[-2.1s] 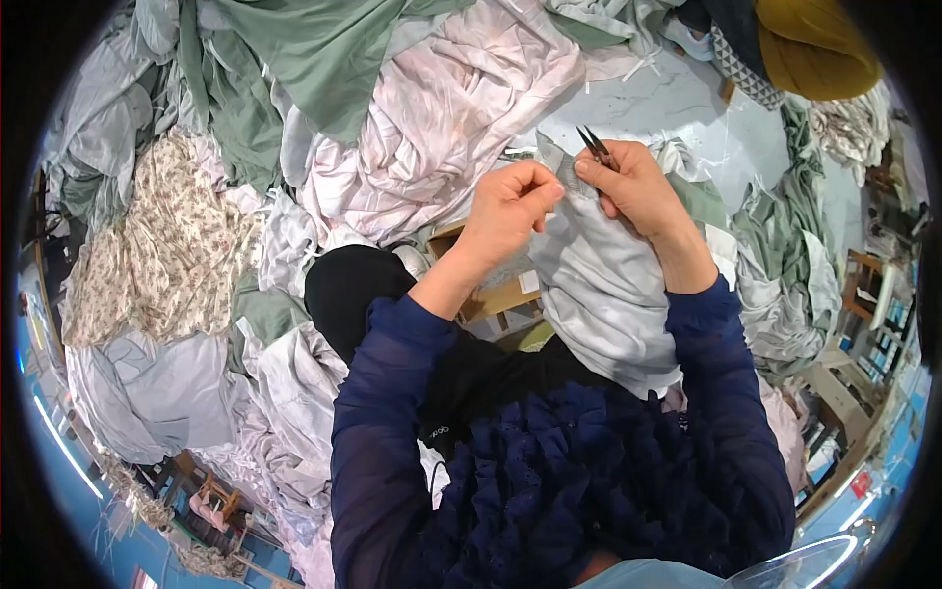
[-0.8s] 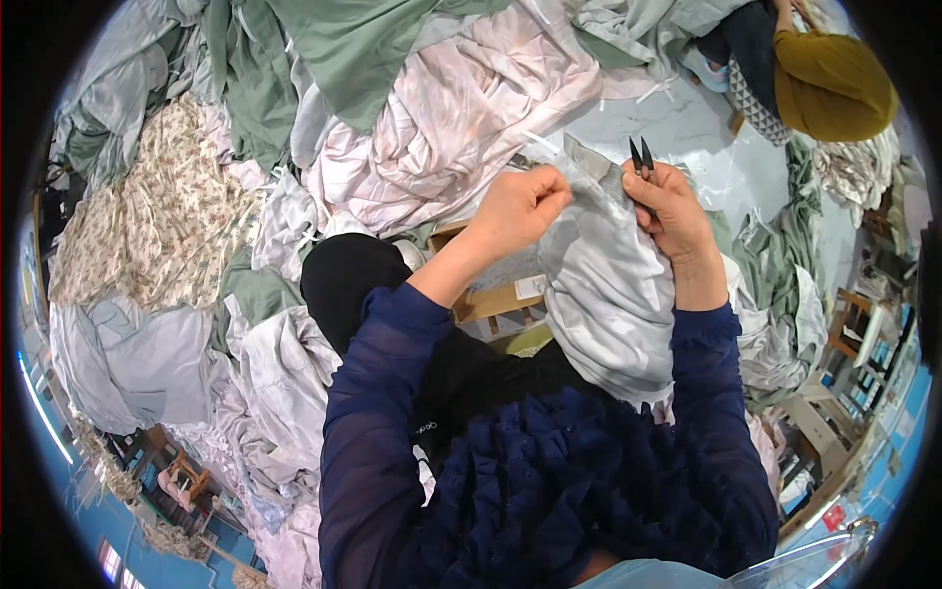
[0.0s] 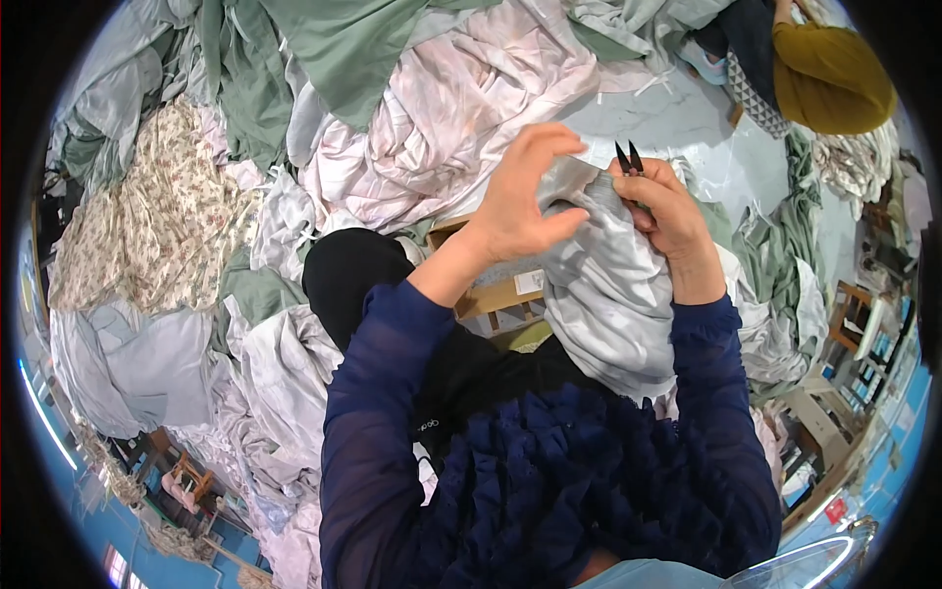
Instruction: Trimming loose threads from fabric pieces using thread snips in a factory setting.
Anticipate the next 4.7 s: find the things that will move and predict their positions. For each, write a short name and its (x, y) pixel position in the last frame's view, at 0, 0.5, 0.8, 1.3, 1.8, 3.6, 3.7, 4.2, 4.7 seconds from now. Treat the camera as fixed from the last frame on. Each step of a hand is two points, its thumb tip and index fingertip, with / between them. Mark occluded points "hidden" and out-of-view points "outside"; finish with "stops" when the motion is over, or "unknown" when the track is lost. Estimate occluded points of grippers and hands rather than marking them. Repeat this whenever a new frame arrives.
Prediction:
black thread snips: (631, 165) (626, 160) (619, 155) (632, 154) (652, 156) (611, 150) (614, 149) (640, 150) (630, 157)
left hand: (571, 200)/(585, 148) (574, 200)/(573, 196) (586, 202)/(587, 200) (542, 221)/(546, 218) (516, 252)/(516, 236) (575, 179)/(578, 191) (581, 183)/(585, 198) (524, 254)/(520, 250) (564, 204)/(549, 184)
right hand: (617, 179)/(614, 181) (612, 176)/(605, 177) (605, 171)/(603, 175) (610, 168)/(610, 173) (635, 169)/(629, 167) (590, 157)/(596, 174) (592, 156)/(597, 173) (619, 158)/(619, 169) (611, 171)/(609, 175)

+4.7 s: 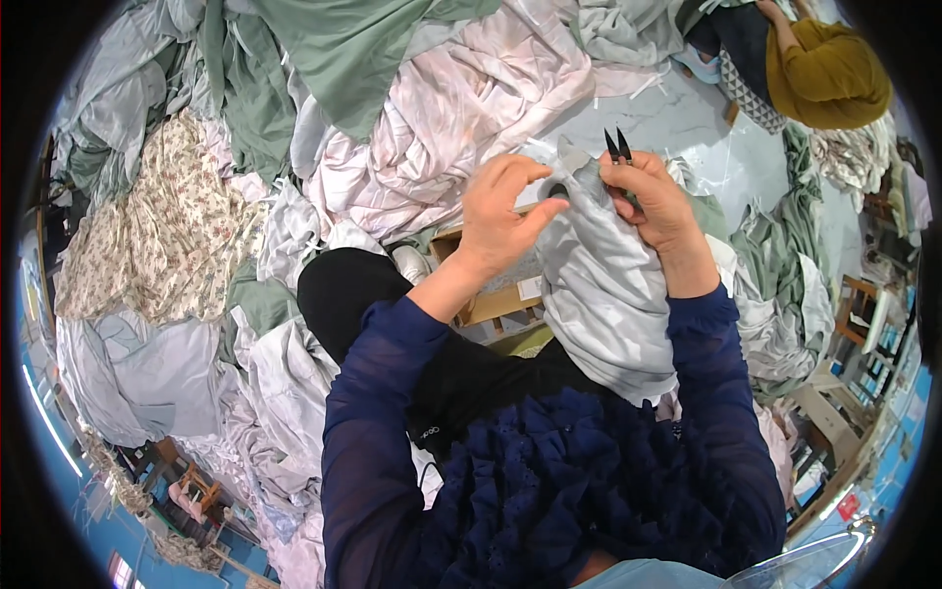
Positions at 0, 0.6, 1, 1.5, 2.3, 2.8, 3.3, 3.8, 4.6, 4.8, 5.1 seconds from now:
black thread snips: (621, 155) (597, 151) (608, 151) (595, 170) (599, 164) (594, 163) (598, 158) (595, 157) (627, 157) (619, 172) (633, 198)
light grey and green fabric cover: (606, 290) (601, 290) (604, 290) (602, 294) (604, 294) (603, 295) (603, 293) (601, 293) (614, 298) (616, 313) (624, 335)
left hand: (559, 203)/(543, 184) (563, 198)/(566, 192) (549, 192)/(543, 194) (566, 203)/(553, 214) (563, 202)/(573, 192) (555, 204)/(556, 202) (538, 189)/(539, 187) (540, 174)/(543, 180) (532, 251)/(527, 219) (585, 221)/(571, 205) (581, 250)/(576, 254)
right hand: (603, 169)/(601, 173) (583, 167)/(587, 179) (591, 159)/(601, 176) (579, 187)/(582, 196) (584, 184)/(598, 193) (578, 186)/(592, 192) (580, 180)/(596, 188) (578, 175)/(590, 185) (605, 170)/(606, 175) (597, 189)/(599, 194) (612, 216)/(614, 225)

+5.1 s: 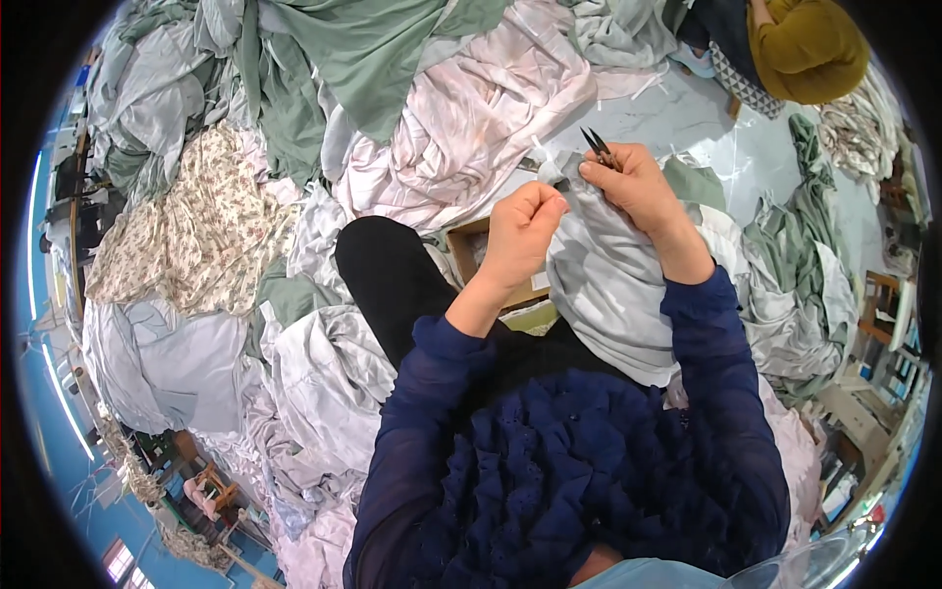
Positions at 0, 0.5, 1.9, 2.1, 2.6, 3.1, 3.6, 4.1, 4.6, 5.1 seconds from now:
black thread snips: (602, 152) (759, 310) (697, 218) (700, 220) (692, 216) (693, 213) (700, 207) (699, 202) (702, 196) (695, 187)
light grey and green fabric cover: (611, 283) (663, 320) (639, 276) (641, 274) (644, 272) (647, 272) (645, 267) (646, 266) (652, 268) (656, 269)
left hand: (560, 202)/(557, 207) (672, 283)/(647, 269) (668, 196)/(668, 182) (671, 183)/(669, 180) (672, 175)/(667, 175) (669, 166)/(662, 172) (681, 162)/(665, 161) (674, 160)/(656, 159) (688, 160)/(675, 159) (694, 160)/(683, 159)
right hand: (584, 169)/(589, 178) (734, 343)/(733, 323) (686, 216)/(683, 203) (693, 215)/(689, 200) (688, 220)/(697, 204) (691, 218)/(697, 204) (699, 212)/(703, 199) (698, 207)/(700, 194) (703, 200)/(702, 190) (700, 192)/(695, 190)

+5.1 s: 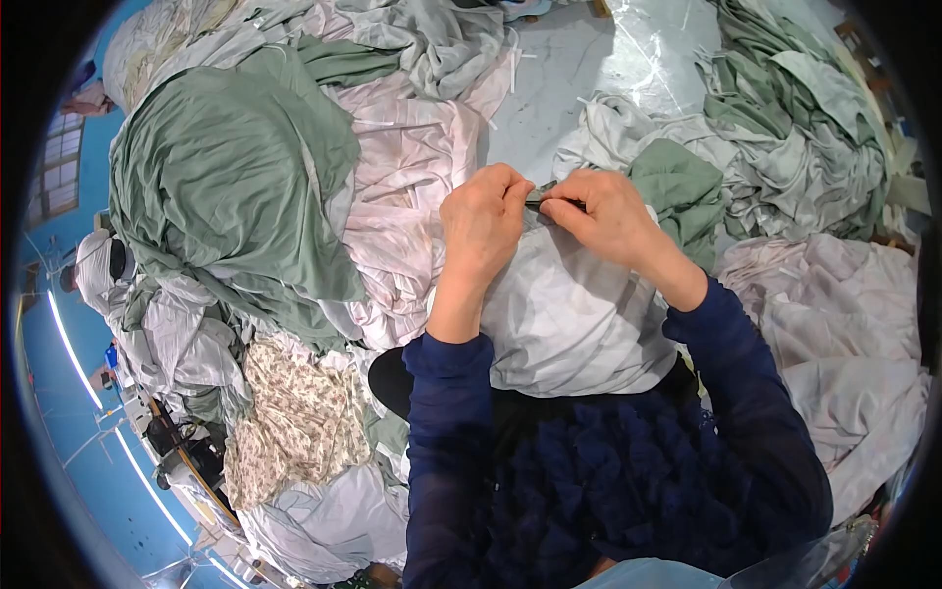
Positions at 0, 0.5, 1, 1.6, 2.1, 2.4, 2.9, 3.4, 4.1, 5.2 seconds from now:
black thread snips: (551, 205) (559, 201) (609, 190) (641, 176) (647, 173) (600, 195) (681, 207) (725, 223) (745, 222) (732, 222)
light grey and green fabric cover: (574, 306) (576, 306) (560, 297) (557, 302) (564, 303) (551, 311) (558, 326) (570, 325) (583, 313) (608, 273)
left hand: (526, 184)/(517, 191) (524, 183)/(516, 190) (424, 315)/(428, 325) (444, 338)/(433, 328) (465, 249)/(472, 241) (465, 264)/(468, 259) (491, 313)/(467, 265) (482, 342)/(465, 329) (474, 351)/(456, 350) (440, 377)/(431, 375)
right hand: (556, 207)/(556, 203) (561, 205)/(562, 202) (608, 197)/(600, 189) (616, 177)/(604, 171) (622, 177)/(610, 168) (583, 210)/(581, 197) (649, 229)/(652, 226) (703, 238)/(708, 241) (726, 234)/(732, 237) (718, 233)/(729, 234)

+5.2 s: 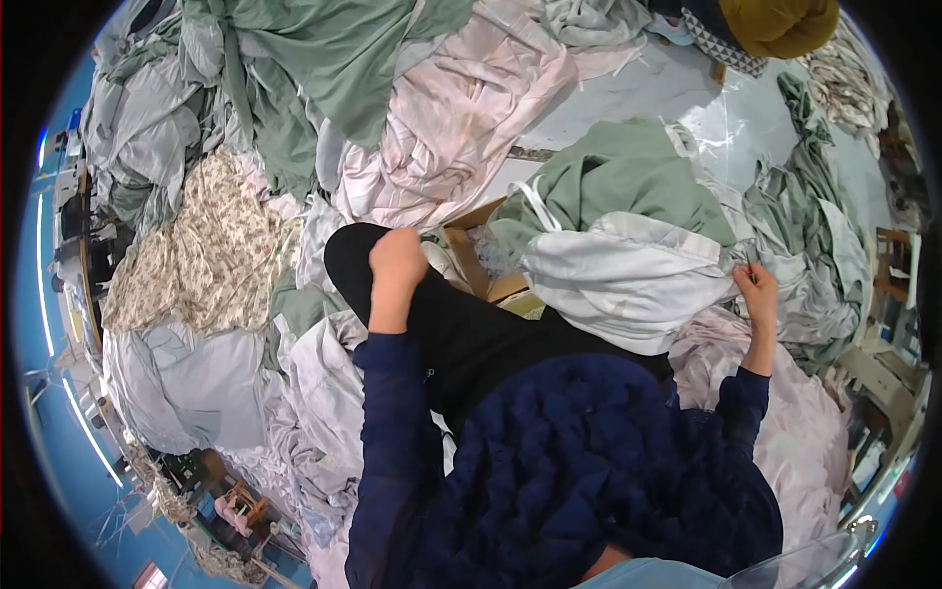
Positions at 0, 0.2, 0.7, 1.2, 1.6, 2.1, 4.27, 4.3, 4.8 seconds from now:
black thread snips: (751, 271) (760, 272) (730, 260) (724, 281) (692, 303) (700, 301) hidden hidden hidden
light grey and green fabric cover: (626, 253) (628, 253) (626, 252) (614, 254) (619, 256) (624, 262) (700, 188) (706, 228) (622, 252)
left hand: (427, 253)/(418, 246) (476, 229)/(461, 220) (549, 260)/(551, 253) (495, 290)/(507, 280) (430, 261)/(435, 253) (401, 249)/(395, 242) unknown
right hand: (737, 272)/(742, 280) (745, 267)/(747, 267) (707, 264)/(711, 262) (723, 285)/(726, 276) (687, 303)/(697, 286) (693, 299)/(701, 283) unknown

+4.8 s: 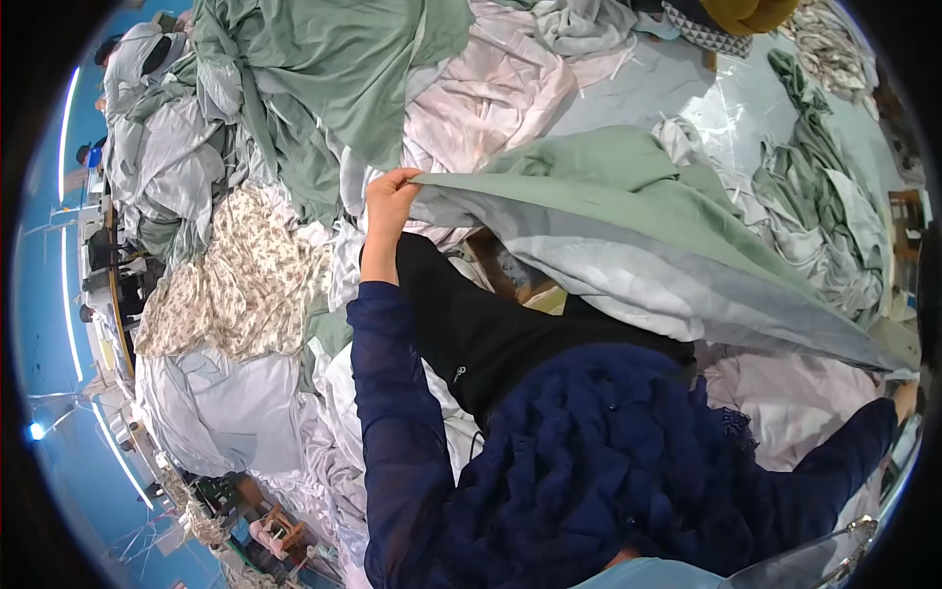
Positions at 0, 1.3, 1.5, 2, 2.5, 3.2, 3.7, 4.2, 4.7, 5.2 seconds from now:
black thread snips: hidden hidden hidden hidden hidden (720, 233) (720, 241) (733, 237) (735, 274) hidden
light grey and green fabric cover: (626, 243) (652, 263) (645, 260) (654, 258) (646, 219) (624, 223) (629, 225) (624, 228) (654, 210) (670, 227)
left hand: (413, 182)/(416, 173) (570, 148)/(568, 149) (510, 201)/(505, 198) (498, 218)/(498, 193) (573, 144)/(578, 140) (576, 160)/(572, 146) (598, 149)/(602, 136) (488, 257)/(482, 240) (652, 310)/(696, 245) (649, 309)/(684, 227)
right hand: (908, 378)/(908, 387) (899, 338)/(890, 349) (897, 345)/(886, 355) (899, 356)/(903, 362) (839, 222)/(837, 200) (687, 242)/(689, 243) (694, 249)/(697, 253) (706, 247)/(707, 242) (721, 265)/(715, 247) (698, 173)/(706, 158)

